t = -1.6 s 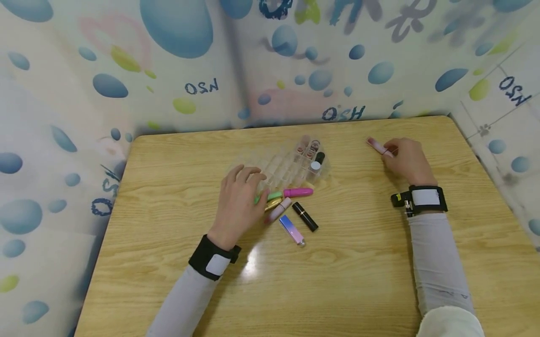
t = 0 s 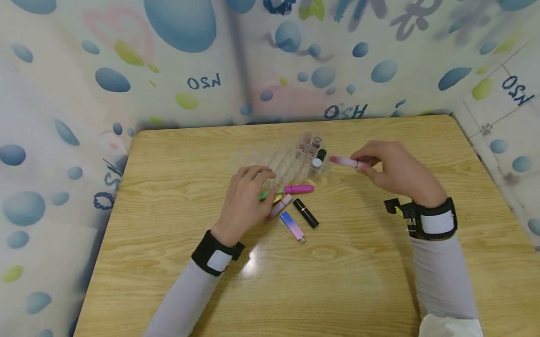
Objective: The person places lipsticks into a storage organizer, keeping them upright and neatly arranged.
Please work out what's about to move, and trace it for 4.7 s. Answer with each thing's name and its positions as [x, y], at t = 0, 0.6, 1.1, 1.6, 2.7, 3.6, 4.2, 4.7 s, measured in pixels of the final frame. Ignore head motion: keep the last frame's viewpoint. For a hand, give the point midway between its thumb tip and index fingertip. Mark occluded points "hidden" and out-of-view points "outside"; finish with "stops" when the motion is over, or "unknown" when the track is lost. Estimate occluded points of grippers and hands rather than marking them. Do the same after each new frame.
pale pink lip gloss tube: [348, 162] [326, 177] [303, 190] [298, 192] [299, 194] [292, 184] [300, 151] [297, 138]
left hand: [271, 184] [277, 185] [286, 190] [287, 195] [293, 199] [280, 187] [252, 179] [249, 180]
right hand: [350, 166] [328, 180] [305, 193] [298, 196] [293, 196] [289, 183] [297, 143] [293, 128]

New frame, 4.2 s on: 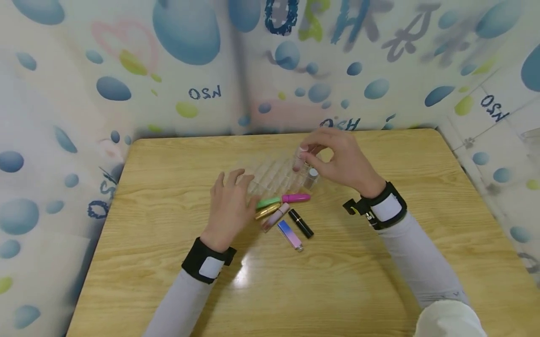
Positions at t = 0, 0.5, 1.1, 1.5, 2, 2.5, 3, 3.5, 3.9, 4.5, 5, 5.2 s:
pale pink lip gloss tube: [300, 159] [297, 147] [292, 143] [291, 147] [289, 152] stops
left hand: [251, 187] [249, 188] [248, 188] [249, 188] [248, 189] [249, 189] [249, 188] [249, 188] [250, 189] [264, 194] [282, 205] [283, 211]
right hand: [297, 152] [293, 138] [287, 135] [287, 141] [283, 150] [284, 151] [285, 151] [284, 168] [291, 196] [295, 226] [304, 224] [303, 222]

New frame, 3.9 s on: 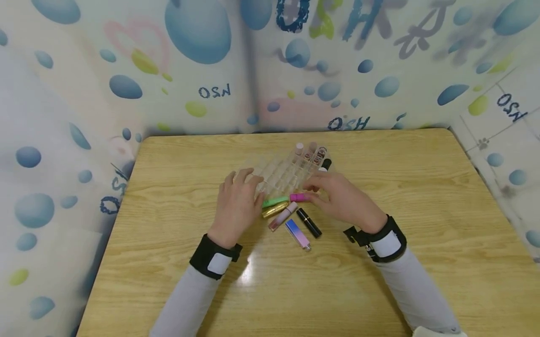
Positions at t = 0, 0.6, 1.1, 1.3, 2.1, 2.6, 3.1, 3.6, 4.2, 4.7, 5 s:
black lipstick with gold band: [309, 223] [309, 223] [309, 220] [311, 218] [304, 210] [305, 211] [303, 210] [300, 211] [304, 206] [308, 182] [305, 170]
left hand: [258, 187] [272, 192] [291, 203] [292, 209] [292, 212] [292, 215] [294, 216] [295, 216] [291, 209] [267, 190] [260, 188]
right hand: [300, 195] [304, 225] [313, 223] [312, 221] [302, 210] [300, 210] [297, 209] [295, 212] [298, 204] [304, 180] [301, 166]

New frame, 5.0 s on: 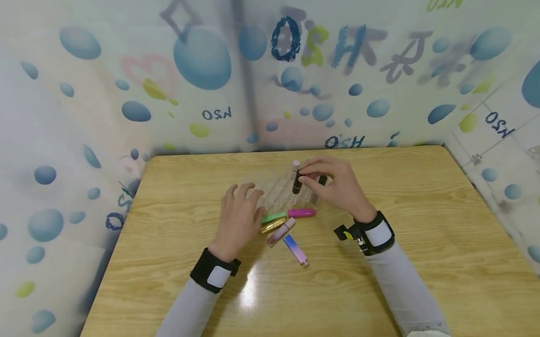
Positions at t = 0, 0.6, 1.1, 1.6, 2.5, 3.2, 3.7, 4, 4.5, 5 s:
left hand: [258, 202] [259, 202] [259, 202] [258, 202] [259, 202] [259, 202] [259, 202] [259, 202] [262, 202] [272, 208]
right hand: [296, 179] [296, 170] [297, 167] [296, 170] [295, 177] [294, 178] [294, 178] [294, 177] [294, 180] [291, 207]

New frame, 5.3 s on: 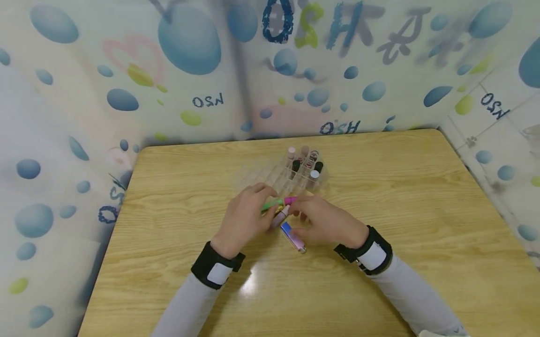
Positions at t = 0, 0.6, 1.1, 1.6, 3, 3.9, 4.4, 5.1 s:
blue and pink gradient lipstick: [293, 237] [294, 233] [299, 227] [298, 227] [294, 212] [294, 211] [293, 211] [293, 201]
left hand: [273, 203] [278, 218] [276, 222] [277, 225] [284, 217] [288, 214] [285, 214] [268, 194]
right hand: [285, 224] [296, 241] [306, 232] [305, 230] [294, 211] [288, 209] [287, 210] [289, 199]

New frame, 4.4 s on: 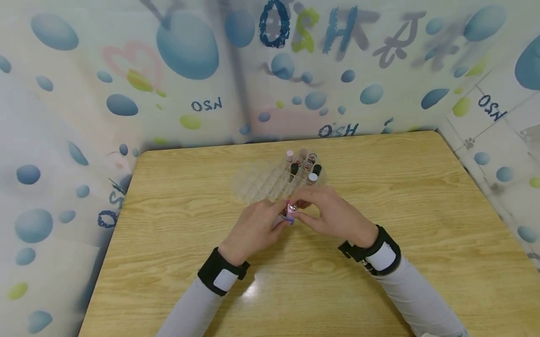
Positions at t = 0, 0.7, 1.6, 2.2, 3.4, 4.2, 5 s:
blue and pink gradient lipstick: [291, 213] [291, 204] [295, 181] [298, 170] [302, 169] [301, 174] [300, 176]
left hand: [283, 217] [266, 197] [251, 195] stops
right hand: [285, 213] [287, 202] [291, 177] [294, 162] [297, 162] [296, 169] [296, 172]

